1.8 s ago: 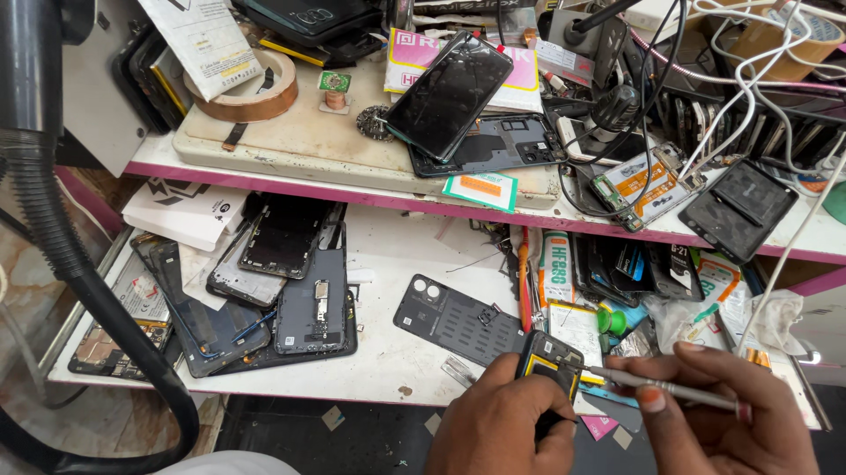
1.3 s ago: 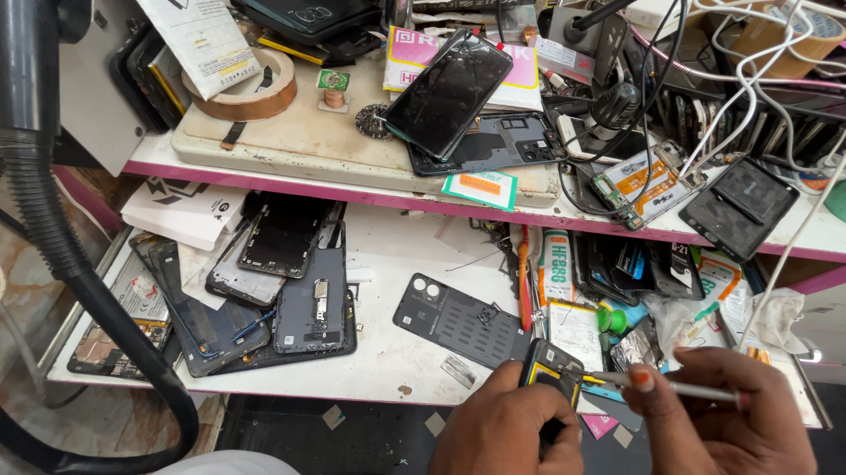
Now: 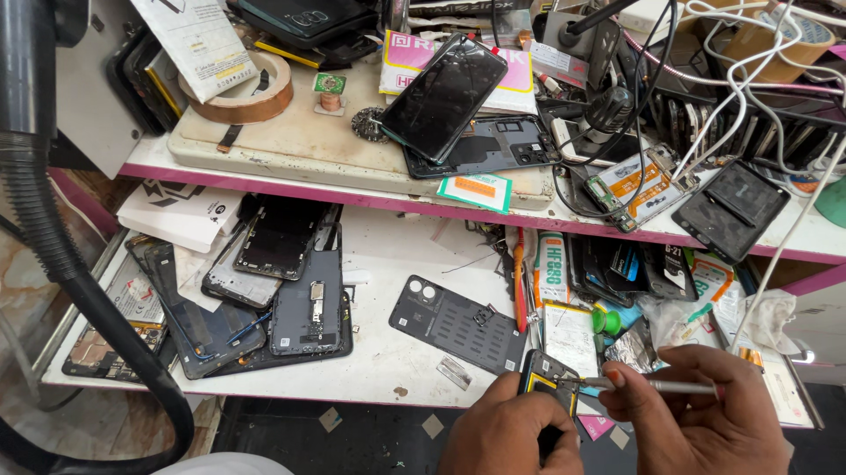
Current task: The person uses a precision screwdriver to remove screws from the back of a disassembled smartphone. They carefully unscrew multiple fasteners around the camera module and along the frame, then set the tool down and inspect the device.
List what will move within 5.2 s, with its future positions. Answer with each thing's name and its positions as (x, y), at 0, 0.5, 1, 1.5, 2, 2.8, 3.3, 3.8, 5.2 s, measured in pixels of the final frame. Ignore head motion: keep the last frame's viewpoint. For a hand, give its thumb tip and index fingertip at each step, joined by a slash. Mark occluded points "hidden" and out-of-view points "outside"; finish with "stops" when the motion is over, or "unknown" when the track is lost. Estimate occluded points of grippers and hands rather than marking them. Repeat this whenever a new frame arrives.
opened black smartphone with yellow-edged battery: (547, 396) (545, 398) (533, 396) (536, 394) (534, 395) (519, 389) (532, 404) (552, 405) (551, 401)
silver precision screwdriver with red cap: (642, 385) (639, 383) (665, 397) (669, 398) (671, 397) (659, 400) (671, 403) (660, 400) (636, 373)
left hand: (560, 449)/(561, 438) (556, 448)/(556, 435) (537, 372)/(541, 379) (543, 378)/(546, 372) (558, 389)/(558, 369) (547, 390)/(546, 376) (557, 421)/(560, 388) (568, 442)/(576, 418) (566, 462)/(572, 430)
right hand: (626, 369)/(669, 358) (617, 370)/(660, 349) (655, 370)/(726, 364) (663, 374)/(733, 376) (680, 369)/(737, 358) (635, 394)/(722, 350) (637, 400)/(730, 368) (628, 391)/(714, 361) (616, 363)/(652, 347)

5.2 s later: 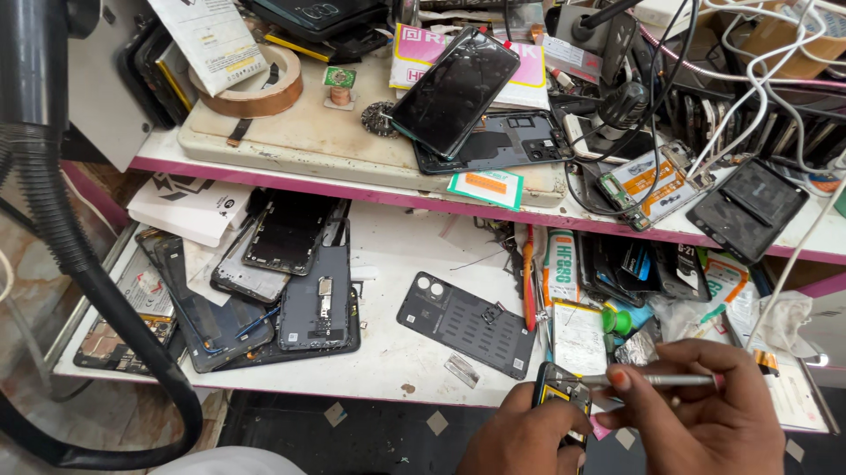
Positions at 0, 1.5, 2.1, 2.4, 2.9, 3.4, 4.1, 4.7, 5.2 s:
opened black smartphone with yellow-edged battery: (560, 406) (526, 389) (523, 386) (524, 388) (521, 385) (511, 390) (506, 376) (510, 377) (513, 383)
silver precision screwdriver with red cap: (648, 380) (557, 349) (559, 346) (551, 348) (558, 347) (610, 356) (602, 366) (620, 377) (631, 382)
left hand: (576, 469)/(582, 436) (546, 444)/(543, 419) (536, 440)/(535, 416) (539, 441)/(537, 419) (535, 438)/(536, 416) (511, 363)/(511, 328) (518, 350)/(514, 325) (535, 359)/(533, 349) (519, 355)/(519, 346)
right hand: (627, 370)/(664, 354) (585, 365)/(576, 351) (585, 364)/(576, 348) (570, 364)/(561, 348) (583, 365)/(575, 350) (648, 376)/(637, 353) (650, 387)/(635, 366) (639, 393)/(644, 369) (658, 382)/(661, 369)

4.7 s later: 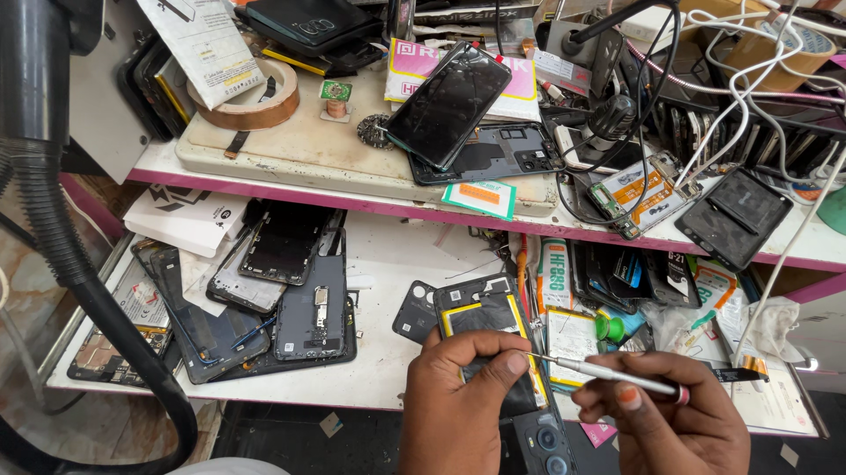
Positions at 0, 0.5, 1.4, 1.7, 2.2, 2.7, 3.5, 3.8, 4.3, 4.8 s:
opened black smartphone with yellow-edged battery: (502, 375) (505, 381) (514, 384) (509, 383) (515, 383) (518, 384) (513, 384) (508, 381) (503, 383) (507, 393)
silver precision screwdriver with red cap: (611, 375) (622, 380) (590, 397) (557, 403) (630, 389) (627, 382) (622, 380) (626, 381) (628, 387) (642, 389)
left hand: (527, 356)/(525, 346) (510, 353)/(511, 344) (498, 347)/(508, 349) (502, 344)/(511, 347) (517, 364)/(522, 368) (527, 369)/(531, 368) (527, 369)/(530, 363) (527, 370)/(531, 364) (522, 375)/(525, 366) (524, 384)/(526, 383)
right hand: (630, 390)/(635, 366) (648, 379)/(651, 366) (604, 390)/(611, 377) (566, 399)/(574, 380) (651, 386)/(659, 371) (650, 382)/(658, 365) (651, 373)/(656, 360) (650, 374)/(659, 361) (641, 390)/(667, 362) (655, 389)/(694, 357)

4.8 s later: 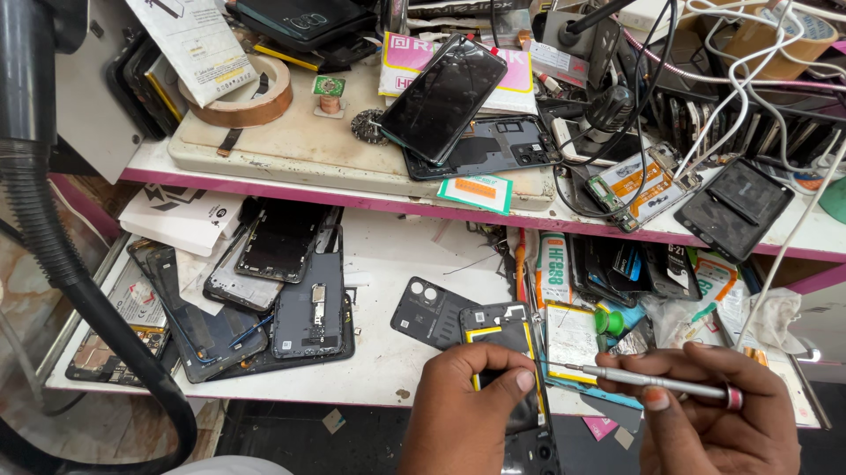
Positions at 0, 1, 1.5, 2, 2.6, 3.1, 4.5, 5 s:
opened black smartphone with yellow-edged battery: (510, 388) (518, 389) (525, 390) (525, 390) (524, 392) (528, 391) stops
silver precision screwdriver with red cap: (648, 381) (630, 366) (633, 364) (628, 362) (613, 359) (668, 354) (665, 387) (670, 385)
left hand: (527, 379)/(529, 378) (536, 409)/(539, 400) (544, 420)/(542, 412) (546, 420)/(545, 415) (545, 420)/(545, 414) (549, 401)/(548, 385) (551, 397)/(551, 371) (559, 402)/(555, 383)
right hand: (660, 382)/(700, 349) (633, 370)/(670, 348) (629, 350)/(654, 346) (613, 357)/(643, 347) (603, 365)/(628, 329) (636, 352)/(744, 315) (656, 374)/(746, 350) (661, 376)/(750, 355)

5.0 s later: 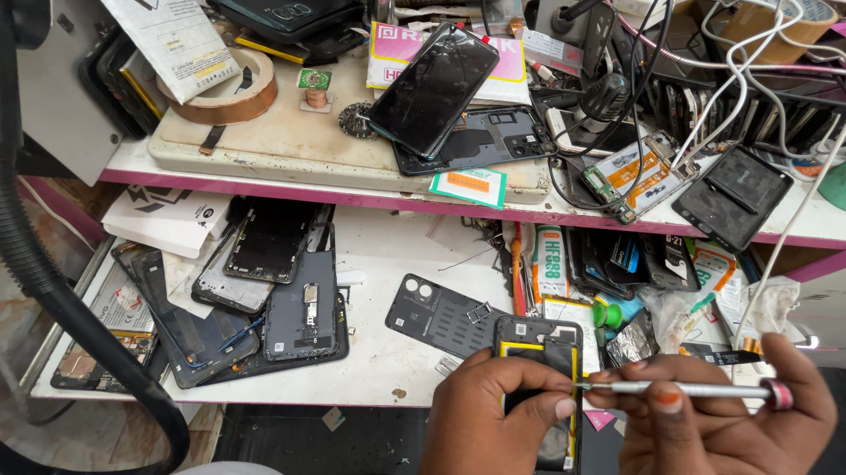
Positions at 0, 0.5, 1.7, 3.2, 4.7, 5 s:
silver precision screwdriver with red cap: (681, 389) (687, 389) (666, 381) (646, 374) (692, 407) (687, 409)
left hand: (566, 405)/(562, 385) (576, 428)/(569, 411) (571, 446)/(570, 427) (567, 442)/(562, 426) (572, 407)/(565, 388) (574, 411)/(565, 395)
right hand: (672, 380)/(764, 359) (658, 378)/(762, 368) (645, 365)/(728, 350) (617, 362)/(671, 342) (669, 395)/(774, 368) (652, 398)/(766, 367)

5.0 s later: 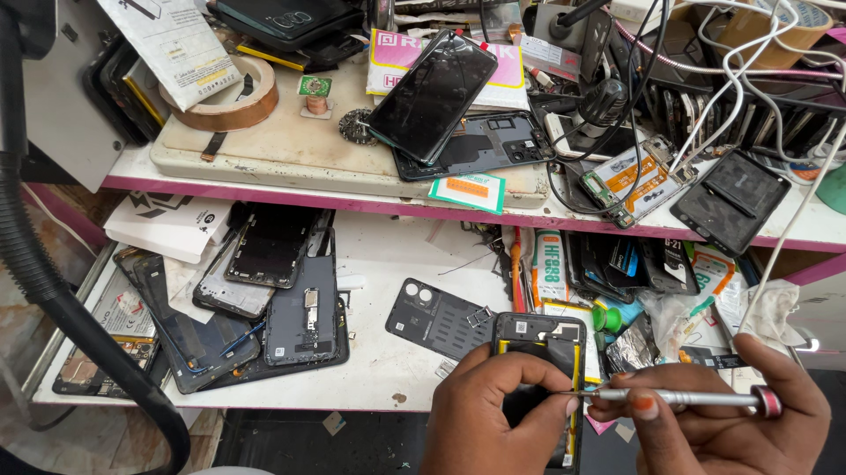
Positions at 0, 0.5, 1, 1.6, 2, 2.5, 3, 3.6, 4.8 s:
silver precision screwdriver with red cap: (677, 397) (704, 397) (685, 399) (657, 394) (637, 374) (640, 382) (644, 375) (639, 377) (685, 382)
left hand: (568, 405)/(559, 390) (571, 422)/(565, 408) (570, 429)/(564, 415) (559, 430)/(553, 420) (567, 434)/(564, 419) (564, 419)/(556, 403) (559, 419)/(554, 412) (559, 415)/(551, 404) (579, 401)/(558, 393)
right hand: (644, 388)/(750, 353) (654, 382)/(668, 379) (640, 395)/(664, 380) (631, 391)/(703, 354) (623, 379)/(668, 358) (626, 387)/(670, 357) (624, 369)/(666, 340) (622, 360)/(676, 340) (669, 370)/(755, 342)

